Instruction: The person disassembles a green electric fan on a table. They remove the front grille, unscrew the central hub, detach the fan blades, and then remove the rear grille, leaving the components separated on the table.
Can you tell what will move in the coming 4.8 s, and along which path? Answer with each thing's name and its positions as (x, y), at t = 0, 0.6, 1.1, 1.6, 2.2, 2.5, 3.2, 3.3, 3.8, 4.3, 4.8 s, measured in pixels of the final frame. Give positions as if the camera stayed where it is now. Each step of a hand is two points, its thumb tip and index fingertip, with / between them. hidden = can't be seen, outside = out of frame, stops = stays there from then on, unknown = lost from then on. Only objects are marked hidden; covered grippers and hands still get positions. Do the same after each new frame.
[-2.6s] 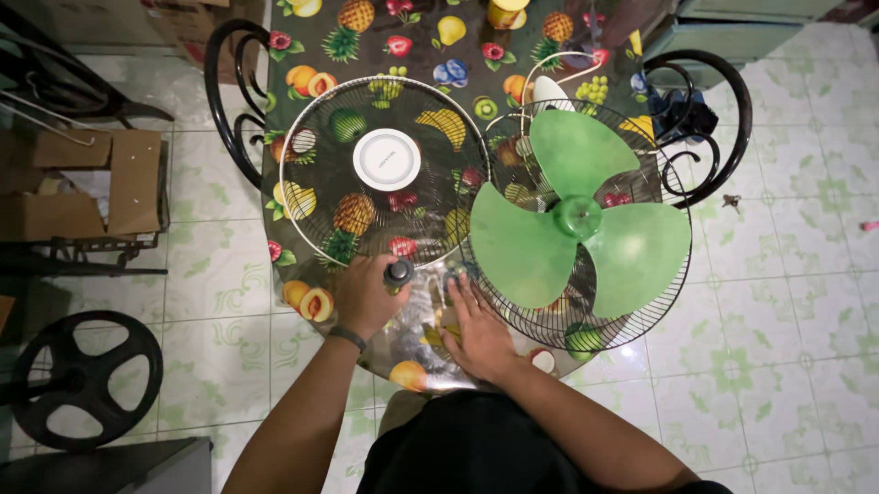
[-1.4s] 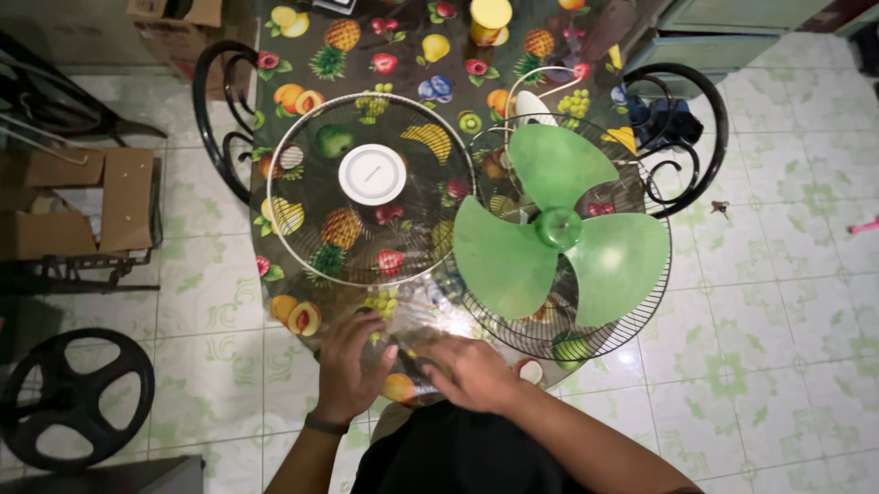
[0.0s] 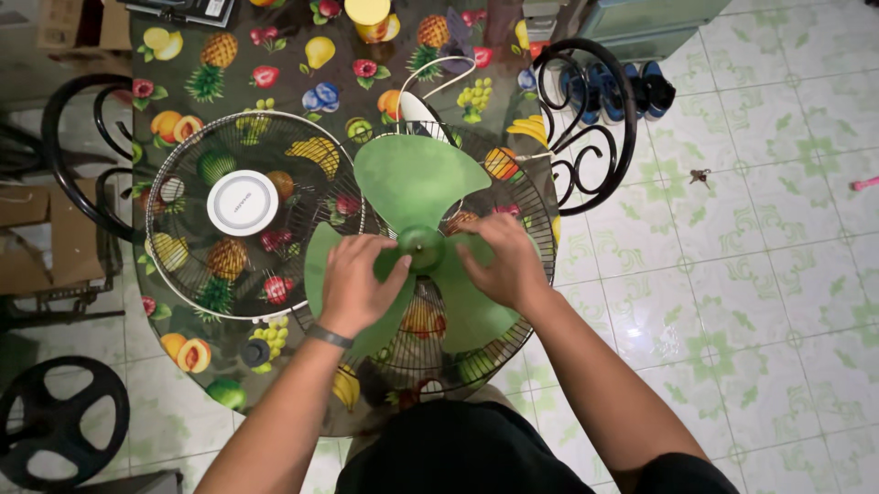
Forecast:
green three-blade fan propeller: (420, 248) (424, 248) (424, 246) (422, 245) (419, 233) (407, 245) (362, 308) (359, 313) (278, 333) (193, 332) (150, 322)
left hand: (405, 262)/(392, 247) (424, 249)/(393, 257) (421, 249)/(392, 252) (428, 279)/(390, 249) (427, 265)/(390, 239) (413, 289)/(373, 250) (367, 344)/(330, 306) (362, 350)/(326, 312) (286, 371)/(246, 323) (214, 362)/(170, 338) (167, 348)/(119, 329)
right hand: (462, 249)/(462, 227) (436, 246)/(457, 238) (437, 243)/(454, 236) (438, 245)/(454, 233) (430, 229)/(459, 223) (431, 240)/(456, 241) (398, 307)/(403, 301) (393, 313)/(396, 306) (354, 323)/(368, 301) (311, 332)/(327, 278) (243, 314)/(236, 258)

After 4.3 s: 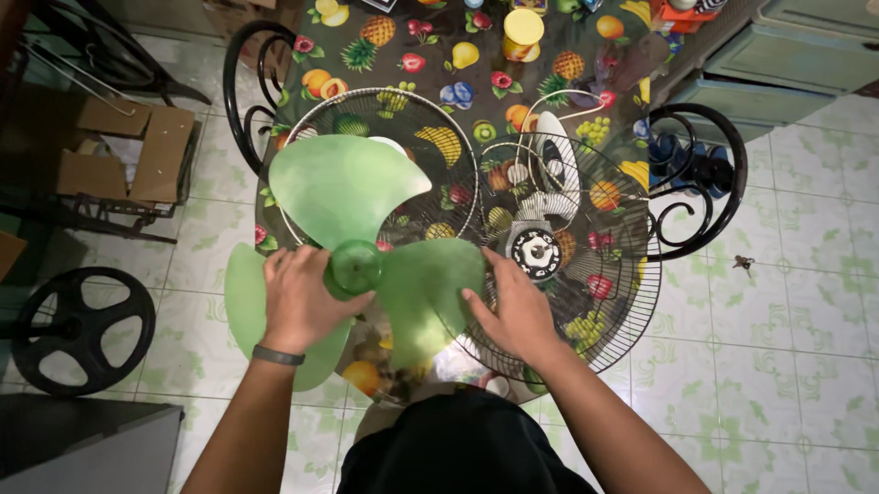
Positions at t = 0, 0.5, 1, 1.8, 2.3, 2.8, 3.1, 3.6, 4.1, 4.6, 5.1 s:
green three-blade fan propeller: (356, 266) (318, 248) (286, 211) (351, 162) (369, 160) stops
left hand: (369, 298)/(335, 265) (327, 274)/(291, 246) (294, 231)/(262, 213) (356, 179)/(326, 156) (376, 177)/(341, 152) (357, 186)/(333, 145) (367, 228)/(355, 171) (408, 247)/(398, 192) (467, 264)/(457, 223) (482, 277)/(478, 243) (473, 271)/(465, 246)
right hand: (468, 293)/(490, 249) (414, 261)/(428, 209) (358, 221)/(365, 168) (370, 211)/(384, 164) (380, 211)/(397, 165) (391, 214)/(408, 169) (415, 219)/(434, 176) (509, 248)/(540, 211) (535, 269)/(572, 230) (533, 265)/(561, 222) (534, 260)/(559, 222)

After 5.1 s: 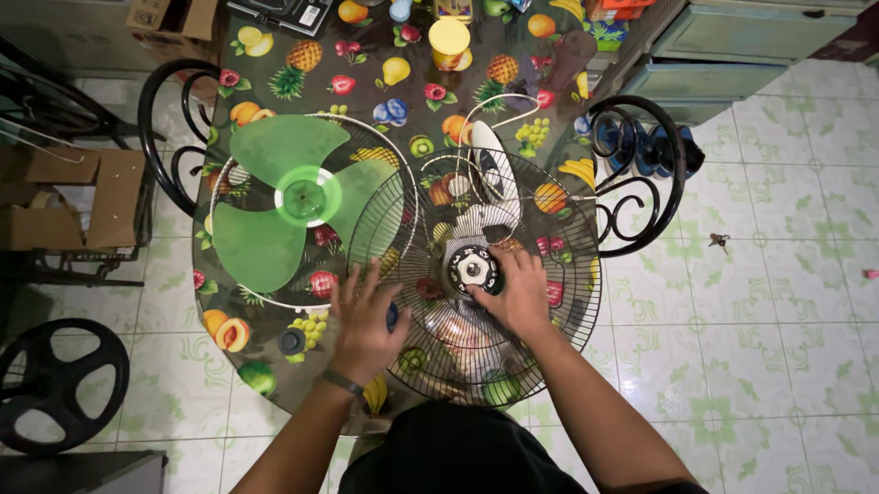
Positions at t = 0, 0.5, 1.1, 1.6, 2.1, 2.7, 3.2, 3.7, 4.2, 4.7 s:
white plastic lock nut: (472, 269) (476, 267) (498, 265) (506, 265) stops
left hand: (407, 311)/(396, 286) (417, 313)/(414, 293) (439, 308)/(439, 289) (450, 307)/(443, 280) (460, 313)/(444, 277) (454, 306)/(475, 275) (456, 306)/(475, 269) (463, 312)/(480, 273) (463, 314)/(476, 277) (466, 301)/(477, 274)
right hand: (473, 289)/(493, 248) (473, 287)/(487, 256) (496, 282)/(513, 257) (492, 277)/(521, 253) (494, 287)/(516, 251) (494, 278)/(513, 249) (495, 276)/(517, 241) (502, 284)/(511, 246) (503, 284)/(505, 245) (507, 283)/(525, 251)

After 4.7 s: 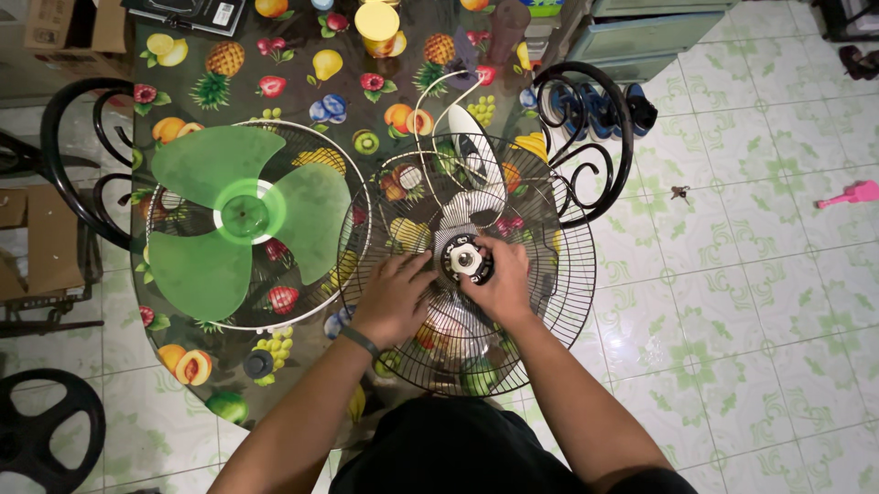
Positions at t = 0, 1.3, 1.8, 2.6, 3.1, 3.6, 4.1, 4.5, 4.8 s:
left hand: (425, 302)/(433, 273) (450, 292)/(445, 239) (452, 292)/(454, 252) (449, 282)/(453, 245) (448, 286)/(455, 248) (453, 277)/(470, 237) (473, 284)/(450, 255) (460, 278)/(476, 236) (460, 285)/(472, 234)
right hand: (464, 278)/(478, 242) (467, 281)/(481, 252) (466, 285)/(471, 241) (459, 282)/(482, 250) (466, 287)/(480, 249) (473, 282)/(469, 244) (491, 280)/(489, 239) (485, 285)/(490, 239) (489, 289)/(490, 238)

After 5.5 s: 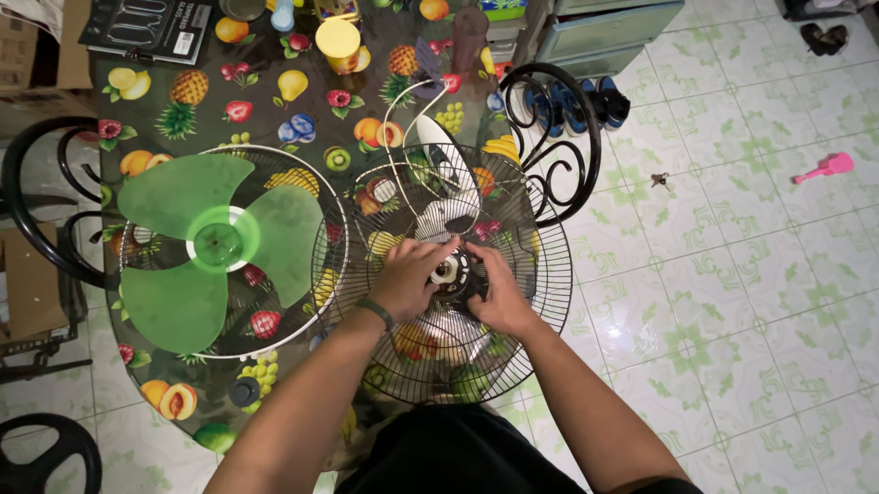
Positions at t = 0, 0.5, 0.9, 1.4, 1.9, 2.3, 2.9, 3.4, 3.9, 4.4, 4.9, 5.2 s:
white plastic lock nut: (444, 270) (443, 263) (445, 266) (446, 268) (443, 267) (445, 271) (452, 265) (389, 297) (275, 373) (269, 414) (277, 417) (260, 415)
left hand: (438, 286)/(460, 237) (447, 300)/(424, 263) (455, 286)/(454, 243) (451, 287)/(450, 253) (449, 286)/(436, 254) (444, 300)/(429, 252) (458, 278)/(454, 247) (398, 312)/(391, 273) (294, 383)/(261, 357) (278, 426)/(259, 400) (282, 431)/(266, 409) (266, 429)/(243, 408)
right hand: (475, 298)/(469, 245) (455, 306)/(464, 248) (476, 299)/(480, 251) (476, 299)/(482, 252) (477, 299)/(483, 251) (465, 303)/(472, 256) (466, 305)/(473, 258) (450, 308)/(468, 254) (391, 364)/(404, 289) (329, 425)/(319, 378) (298, 457)/(294, 393) (298, 440)/(297, 377)

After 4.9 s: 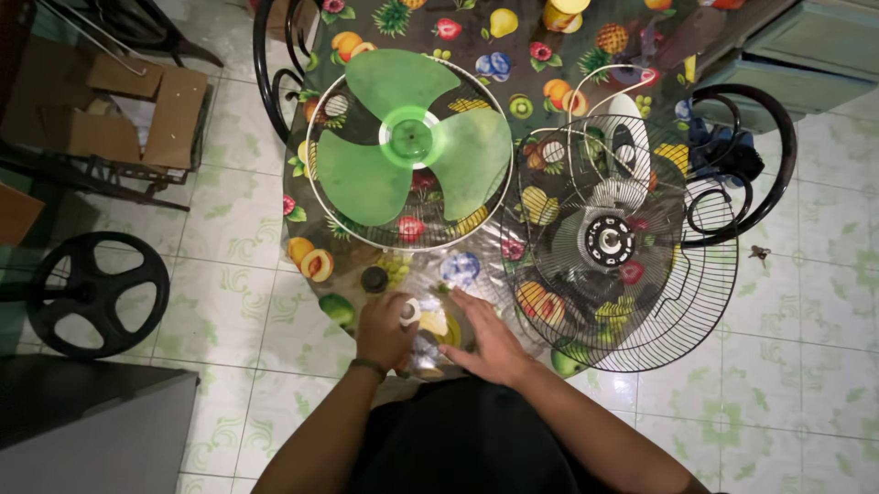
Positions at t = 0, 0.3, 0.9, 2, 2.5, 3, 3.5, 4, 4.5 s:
white plastic lock nut: (408, 312) (396, 304) (392, 298) (432, 301) (432, 301) (432, 301) (432, 301) hidden hidden
black wire rear fan grille: (610, 242) (610, 242) (610, 242) (606, 239) (593, 241) (603, 237) (612, 230) (591, 234) (543, 249)
left hand: (415, 324)/(410, 299) (404, 317)/(393, 291) (416, 296)/(402, 267) (535, 228)/(502, 190) (498, 223)/(495, 207) (507, 216)/(507, 199) (503, 215)/(501, 196) (472, 225)/(471, 205) (417, 242)/(418, 223)
right hand: (443, 349)/(453, 294) (442, 335)/(458, 281) (456, 327)/(465, 280) (701, 300)/(734, 293) (702, 299)/(694, 290) (718, 300)/(712, 287) (738, 297)/(733, 283) (716, 303)/(715, 290) (667, 314)/(669, 299)

